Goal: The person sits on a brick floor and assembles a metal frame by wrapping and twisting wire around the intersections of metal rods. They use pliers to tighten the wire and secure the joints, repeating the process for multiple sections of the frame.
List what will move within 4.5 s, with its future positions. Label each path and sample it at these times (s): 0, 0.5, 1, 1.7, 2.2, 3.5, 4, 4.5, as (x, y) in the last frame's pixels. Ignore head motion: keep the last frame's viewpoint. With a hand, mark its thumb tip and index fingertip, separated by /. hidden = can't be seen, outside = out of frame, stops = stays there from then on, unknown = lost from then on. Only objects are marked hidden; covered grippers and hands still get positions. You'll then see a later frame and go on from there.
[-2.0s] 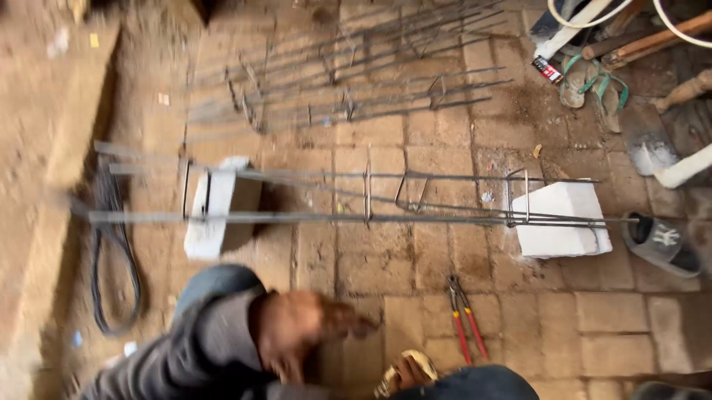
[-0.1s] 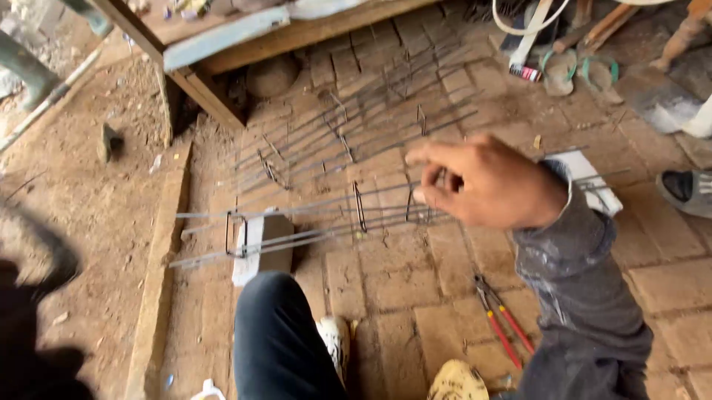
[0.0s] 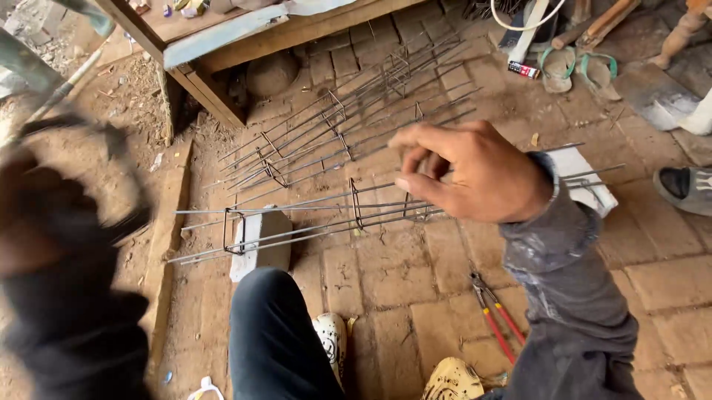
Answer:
large bundle of dark tie wire: (111, 156) (347, 129) (291, 141) (275, 145) (283, 147) (135, 264) outside hidden
left hand: (35, 176)/(64, 177) (326, 114)/(344, 122) (286, 118)/(298, 126) (283, 126)/(286, 125) (288, 125)/(296, 127) (101, 349)/(108, 343) outside (217, 114)/(254, 123)
right hand: (403, 179)/(396, 147) (368, 190)/(377, 172) (345, 153)/(356, 152) (310, 171)/(314, 164) (319, 170)/(336, 170) unknown

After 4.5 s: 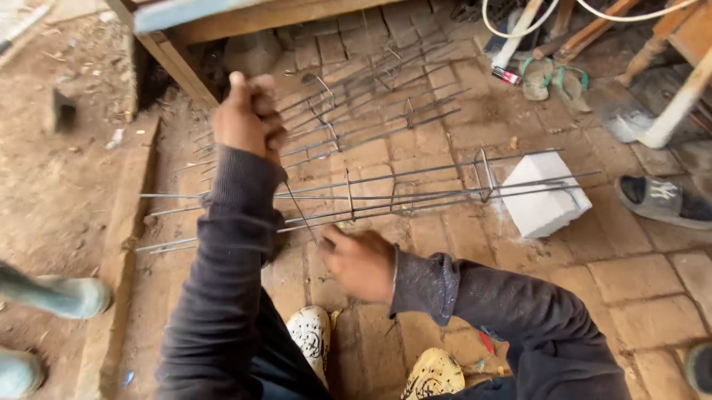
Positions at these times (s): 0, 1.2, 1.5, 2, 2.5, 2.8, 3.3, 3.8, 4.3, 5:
doubled length of tie wire: (300, 213) (368, 164) (375, 151) (327, 173) (295, 188) (368, 163) (292, 189) (358, 190) (326, 126) (318, 135)
left hand: (237, 83)/(275, 98) (363, 157)/(371, 169) (369, 143)/(373, 160) (327, 122)/(336, 122) (184, 132)/(191, 119) (291, 168)/(302, 171) (231, 102)/(241, 88) (296, 197)/(314, 201) (319, 129)/(325, 123) (297, 118)/(324, 95)
right hand: (340, 273)/(320, 246) (374, 146)/(376, 130) (381, 138)/(378, 131) (330, 198)/(323, 169) (398, 182)/(393, 187) (439, 134)/(435, 142) (341, 258)/(347, 271) (419, 157)/(414, 160) (412, 202)/(400, 204) (361, 225)/(355, 237)

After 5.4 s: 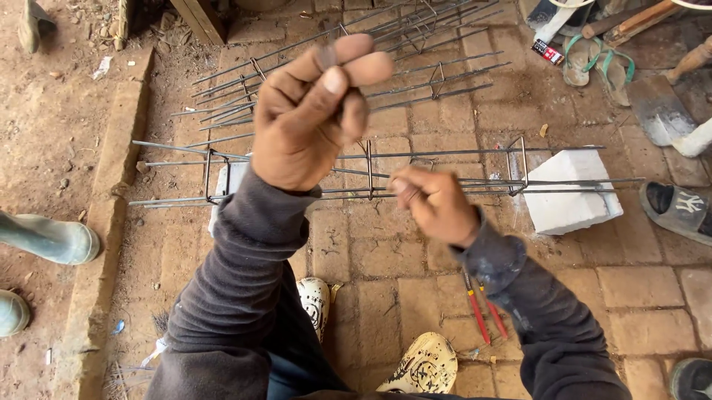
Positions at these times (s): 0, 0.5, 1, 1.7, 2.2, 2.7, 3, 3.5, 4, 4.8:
doubled length of tie wire: (329, 64) (412, 136) (421, 130) (416, 151) (411, 97) (392, 101) (395, 134) (396, 101) (403, 109) (402, 92)
left hand: (335, 77)/(363, 40) (390, 150)/(410, 149) (417, 116)/(454, 119) (415, 158)/(427, 166) (406, 104)/(432, 89) (389, 85)/(414, 70) (395, 132)/(416, 133) (395, 96)/(420, 80) (418, 132)/(444, 101) (419, 114)/(434, 77)
right hand: (405, 178)/(396, 185) (472, 162)/(464, 168) (445, 188)/(427, 195) (479, 120)/(475, 123) (451, 171)/(437, 184) (402, 179)/(390, 180) (443, 144)/(435, 143) (425, 178)/(414, 184) (419, 173)/(408, 152) (432, 159)/(450, 113)

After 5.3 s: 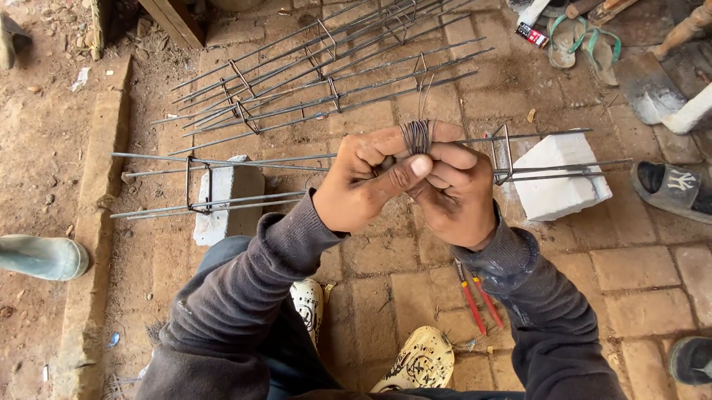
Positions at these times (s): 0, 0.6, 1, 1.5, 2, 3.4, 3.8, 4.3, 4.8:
doubled length of tie wire: (417, 137) (424, 165) (424, 147) (419, 141) (434, 151) (499, 109) (538, 160) (528, 269) (501, 247)
left hand: (423, 164)/(444, 141) (392, 243)/(433, 177) (434, 191)/(442, 115) (443, 159)/(441, 118) (449, 167)/(432, 131) (389, 69)/(394, 94) (505, 158)/(500, 167) (473, 214)/(478, 212) (470, 167)/(467, 165)
right hand: (407, 178)/(412, 166) (405, 192)/(411, 173) (415, 162)/(431, 130) (429, 148)/(434, 135) (460, 152)/(462, 113) (500, 132)/(495, 107) (530, 191)/(524, 150) (537, 274)/(529, 267) (511, 255)/(513, 248)

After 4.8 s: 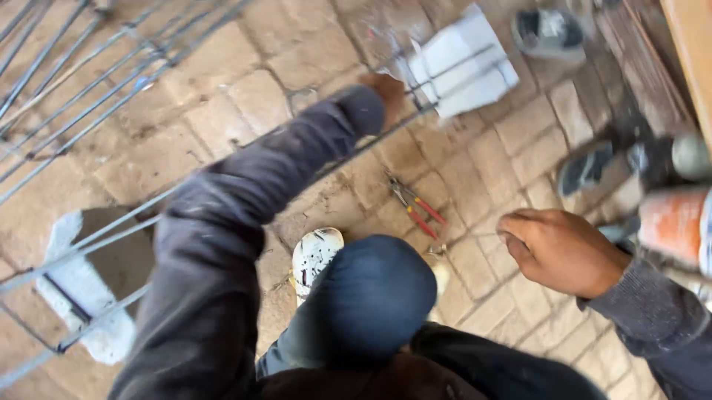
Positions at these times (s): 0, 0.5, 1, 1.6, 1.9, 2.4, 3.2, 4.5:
doubled length of tie wire: (489, 233) (487, 132) (467, 65) (504, 143) (462, 139) (422, 135) (418, 125) (347, 0)
long rebar frame with stirrups: (250, 178) (268, 177) (270, 171) (255, 181) (244, 178) (230, 182) (238, 170) (243, 179)
left hand: (392, 104)/(386, 101) (391, 78)/(391, 71) (389, 60)/(385, 60) (412, 53)/(393, 50) (403, 32)/(405, 39) (397, 28)/(394, 35) (392, 47)/(399, 39) (411, 83)/(414, 72)
right hand: (505, 243)/(501, 230) (482, 118)/(471, 117) (490, 69)/(488, 69) (482, 66)/(478, 72) (458, 57)/(451, 62) (421, 56)/(414, 55) (414, 48)/(410, 44) (392, 20)/(390, 29)

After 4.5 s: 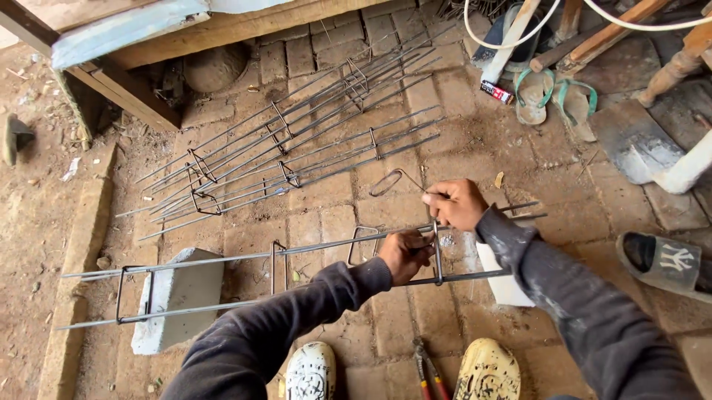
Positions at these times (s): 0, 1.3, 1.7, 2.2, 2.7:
doubled length of tie wire: (392, 181) (383, 201) (383, 189) (381, 200) (372, 217)
long rebar frame with stirrups: (278, 270) (263, 280) (263, 278) (263, 282) (267, 277)
left hand: (431, 250)/(437, 243) (414, 251)/(417, 237) (406, 243)/(401, 239) (415, 244)/(408, 244) (426, 230)/(427, 228)
right hand: (425, 201)/(425, 206) (417, 216)/(417, 219) (415, 210)/(412, 212) (416, 219)/(413, 222) (413, 222)/(413, 218)

